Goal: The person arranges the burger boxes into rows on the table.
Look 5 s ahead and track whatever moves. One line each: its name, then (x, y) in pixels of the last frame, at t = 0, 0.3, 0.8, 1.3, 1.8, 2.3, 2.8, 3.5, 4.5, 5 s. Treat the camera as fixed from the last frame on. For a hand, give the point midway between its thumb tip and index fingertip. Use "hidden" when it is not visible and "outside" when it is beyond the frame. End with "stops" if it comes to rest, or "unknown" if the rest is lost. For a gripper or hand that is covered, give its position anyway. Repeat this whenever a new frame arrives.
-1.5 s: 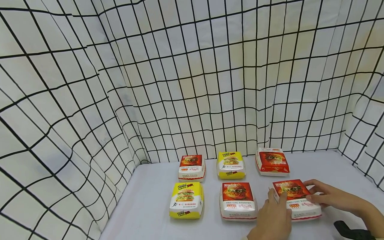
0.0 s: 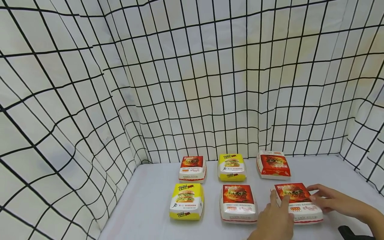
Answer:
left hand: (283, 206) (283, 203) (275, 184) (259, 159) (259, 161) (259, 164) (258, 166) (257, 164) (261, 166) (264, 166)
right hand: (299, 191) (301, 190) (302, 182) (296, 170) (281, 156) (271, 157) (272, 160) (276, 163) (277, 167) (280, 168)

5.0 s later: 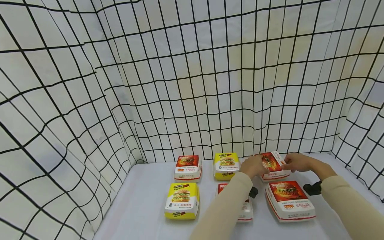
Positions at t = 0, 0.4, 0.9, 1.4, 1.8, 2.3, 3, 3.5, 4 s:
right hand: (274, 166) (276, 160) (269, 155) (271, 160) (272, 161) (271, 159) (270, 162) stops

